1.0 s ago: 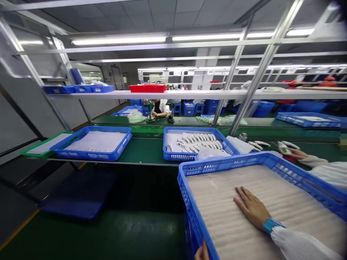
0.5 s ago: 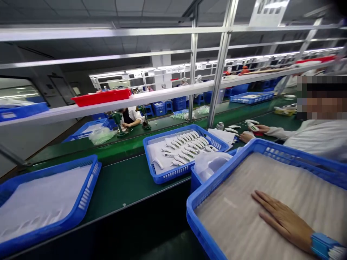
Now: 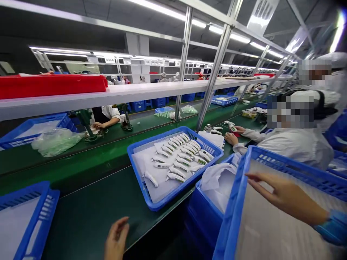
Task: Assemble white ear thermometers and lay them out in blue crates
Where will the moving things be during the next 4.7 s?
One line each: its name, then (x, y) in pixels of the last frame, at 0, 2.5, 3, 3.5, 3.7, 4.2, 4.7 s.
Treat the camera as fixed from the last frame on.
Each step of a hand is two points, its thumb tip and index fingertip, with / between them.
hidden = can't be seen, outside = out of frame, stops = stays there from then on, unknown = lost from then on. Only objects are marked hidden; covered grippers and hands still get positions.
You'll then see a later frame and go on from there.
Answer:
pair of white ear thermometers: (181, 164) (181, 160) (212, 144) (266, 248) (262, 243) stops
left hand: (128, 225)/(127, 220) (122, 182)/(119, 179) unknown
right hand: (249, 183)/(242, 178) (180, 166)/(181, 163) (210, 156)/(209, 150) outside/(259, 245) (254, 222)/(253, 210) (161, 170)/(159, 164) (158, 169)/(159, 163)

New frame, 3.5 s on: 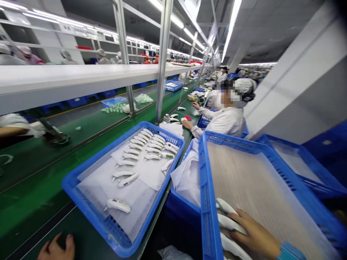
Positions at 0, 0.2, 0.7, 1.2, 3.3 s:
pair of white ear thermometers: (126, 177) (126, 177) (123, 178) (124, 176) (224, 197)
white ear thermometer: (118, 206) (118, 206) (122, 207) (124, 205) (153, 181)
right hand: (234, 231)/(224, 217) (223, 208)/(218, 194) (128, 186)/(123, 178) (125, 185)/(124, 176) (219, 190)/(217, 185)

